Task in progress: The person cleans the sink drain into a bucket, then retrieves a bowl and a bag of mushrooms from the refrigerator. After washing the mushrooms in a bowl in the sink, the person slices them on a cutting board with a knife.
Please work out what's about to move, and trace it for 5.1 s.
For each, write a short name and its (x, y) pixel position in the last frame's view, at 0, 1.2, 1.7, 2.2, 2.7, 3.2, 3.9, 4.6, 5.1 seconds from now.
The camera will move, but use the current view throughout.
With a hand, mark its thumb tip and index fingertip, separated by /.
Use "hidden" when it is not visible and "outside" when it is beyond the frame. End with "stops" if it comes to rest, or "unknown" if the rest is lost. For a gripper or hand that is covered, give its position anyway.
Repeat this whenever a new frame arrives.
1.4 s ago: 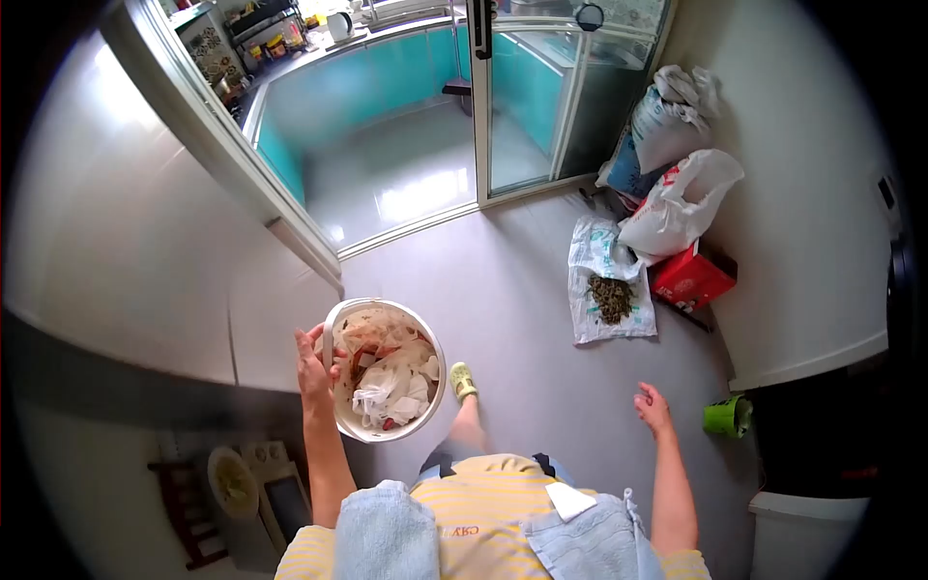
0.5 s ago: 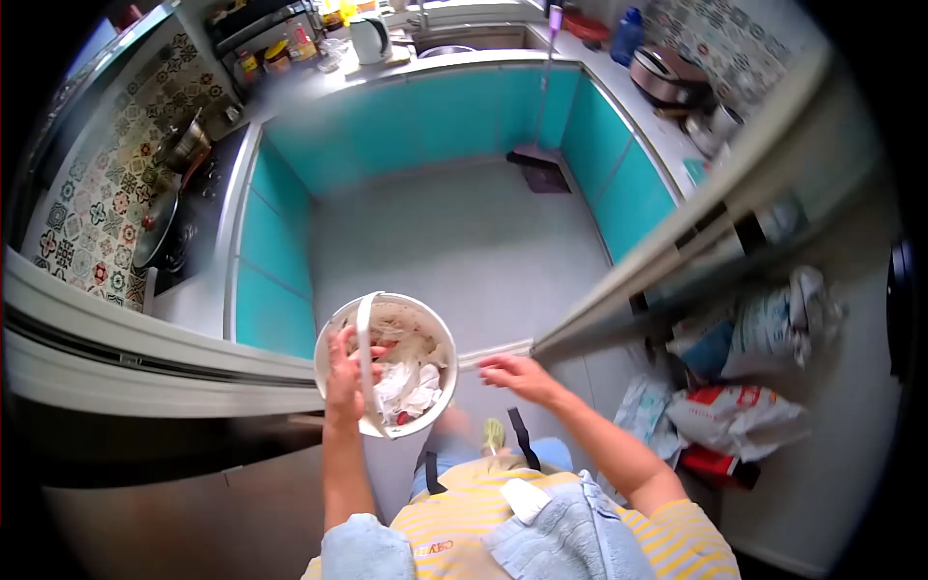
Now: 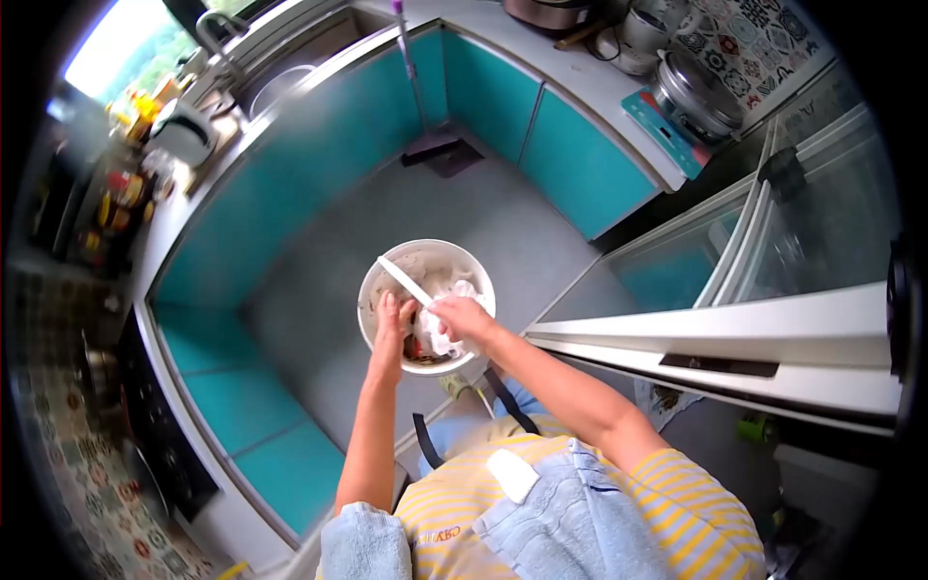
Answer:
white plastic trash bucket: (426, 306) (542, 242) stops
brown loofah scrubber: hidden (320, 66) (320, 66) (320, 66) (320, 66) (320, 66) (319, 62) (271, 43) (270, 45)
left hand: (385, 302)/(393, 296) (331, 286)/(324, 289) (308, 288)/(315, 303) (222, 201)/(239, 202) (229, 171)/(234, 174) (250, 123)/(254, 127) (306, 58)/(302, 55) (267, 42)/(263, 40) (264, 50)/(262, 45)
right hand: (430, 309)/(428, 316) (508, 250)/(506, 250) (527, 146)/(528, 144) (334, 51)/(332, 54) (325, 72)/(324, 75) (332, 104)/(331, 108) (358, 64)/(357, 65) (356, 67)/(353, 71) (350, 63)/(346, 65)

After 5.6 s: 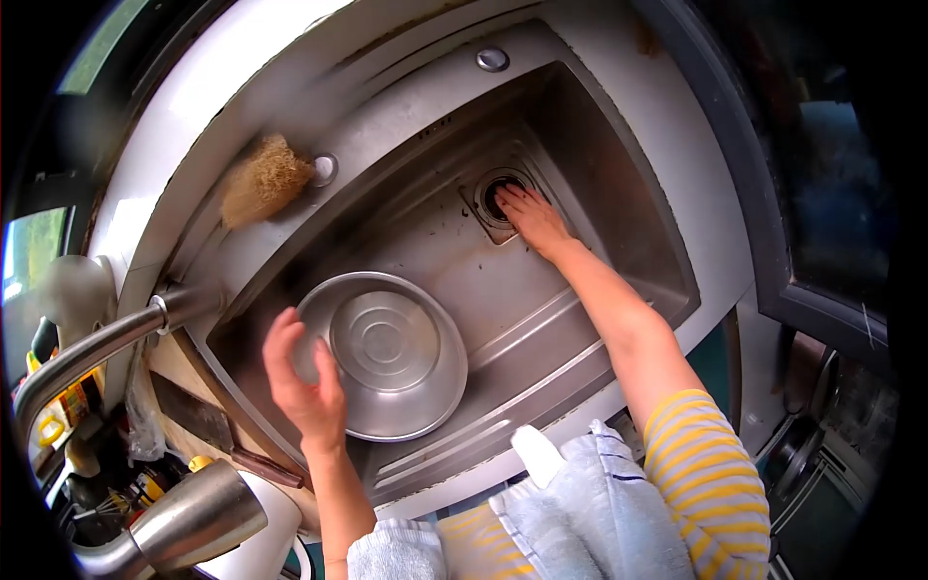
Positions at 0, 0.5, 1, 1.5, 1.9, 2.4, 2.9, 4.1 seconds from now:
metal drain strainer basket: (502, 197) (499, 197) (501, 196) (504, 199) (509, 201) (460, 445) (616, 567) (643, 452)
left hand: (317, 342)/(297, 324) (371, 381)/(363, 366) (394, 406)/(392, 397) (400, 417)/(399, 408) (403, 426)/(403, 417) (411, 433)/(451, 398) (618, 553)/(619, 532) (533, 490)/(531, 485)
right hand: (513, 213)/(496, 196) (506, 201)/(502, 196) (504, 229)/(507, 220) (509, 226)/(508, 220) (522, 229)/(515, 226) (495, 497)/(485, 493) outside (636, 452)/(644, 452)

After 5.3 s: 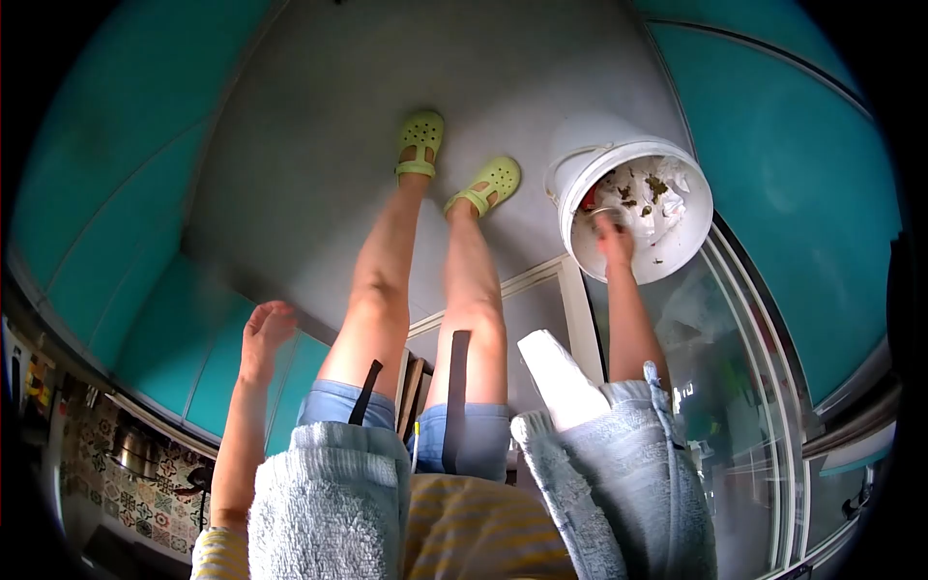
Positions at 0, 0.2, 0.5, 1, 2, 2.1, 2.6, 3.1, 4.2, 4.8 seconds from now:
metal drain strainer basket: (608, 220) (591, 233) (633, 268) (792, 473) hidden hidden hidden hidden hidden hidden
left hand: (276, 306)/(283, 305) (273, 302)/(280, 300) (270, 298)/(277, 293) (220, 358)/(224, 348) unknown
right hand: (599, 220)/(607, 225) (586, 230)/(600, 226) (615, 238)/(622, 228) (750, 509)/(820, 446) unknown

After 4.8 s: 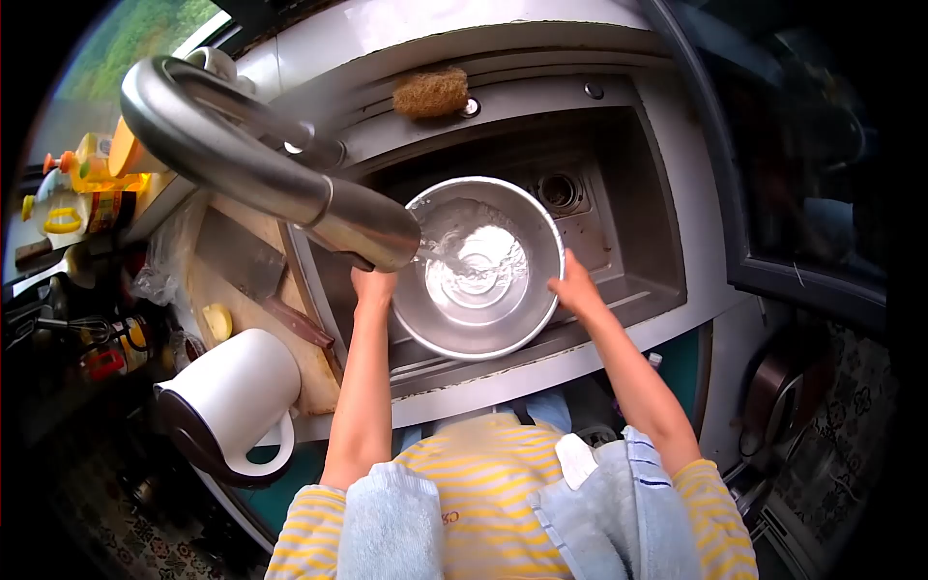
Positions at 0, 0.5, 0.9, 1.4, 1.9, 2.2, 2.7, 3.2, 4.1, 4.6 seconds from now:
stainless steel basin: (473, 268) (422, 272) (407, 294) (426, 276) stops
metal faucet handle: (294, 145) hidden hidden hidden (284, 146) (295, 147) (275, 161) stops
left hand: (388, 247)/(376, 242) (373, 190)/(366, 188) (374, 181)/(370, 186) (339, 240)/(341, 232) (258, 153)/(236, 150) (269, 139)/(270, 140) (389, 241)/(414, 245) (483, 287)/(497, 281) (505, 301)/(507, 291) (427, 463)/(417, 442)
right hand: (544, 279)/(552, 255) (477, 299)/(480, 289) (454, 338)/(455, 339) (495, 295)/(501, 271) (506, 232)/(511, 207) (437, 201)/(435, 213) (389, 241)/(376, 250) (385, 331)/(399, 321) (423, 374)/(426, 362) (502, 348)/(503, 318)

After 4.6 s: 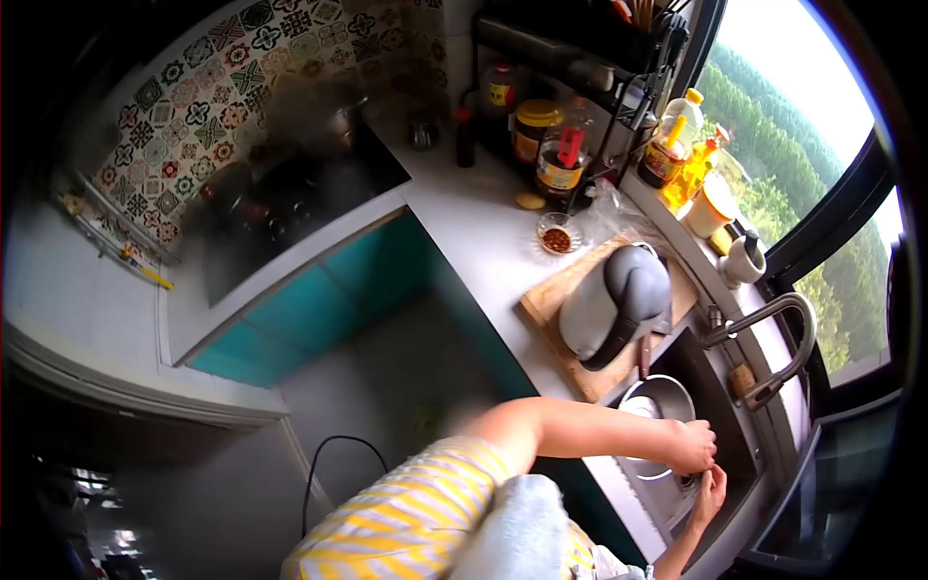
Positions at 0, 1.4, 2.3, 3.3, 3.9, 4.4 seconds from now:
white electric kettle: (615, 302) (492, 206) (454, 172) hidden hidden hidden
left hand: (681, 466)/(687, 455) (285, 313)/(279, 315) (257, 394)/(252, 408) (200, 563)/(205, 570) (115, 523)/(115, 522) (71, 459)/(71, 454)
right hand: (706, 471)/(714, 463) (504, 256)/(516, 244) (470, 210)/(475, 208) (214, 416)/(217, 414) (191, 437)/(196, 440) (180, 458)/(184, 459)

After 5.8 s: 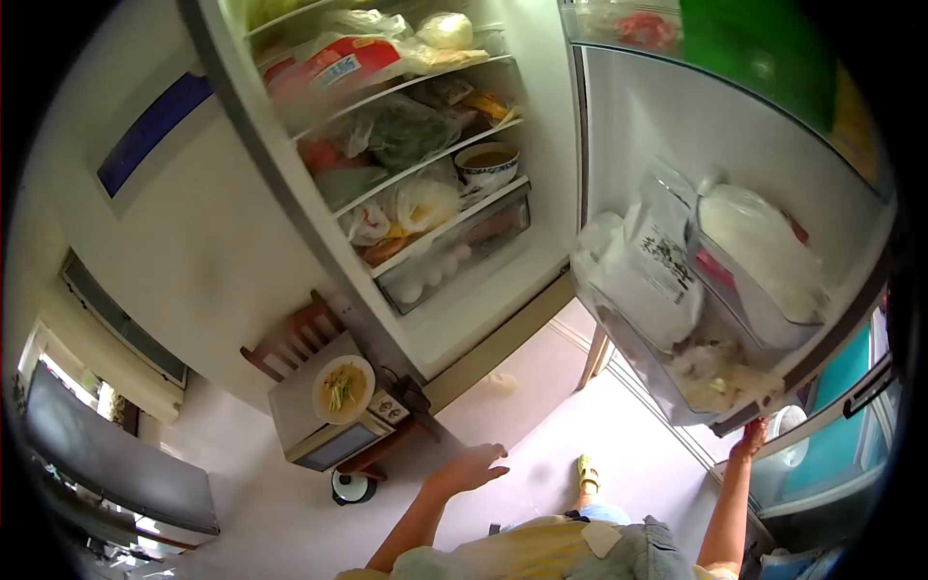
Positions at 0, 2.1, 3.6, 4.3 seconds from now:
upper refrigerator door: (725, 232) (677, 130) stops
blue and white ceramic bowl: (487, 164) hidden (580, 264) (612, 287)

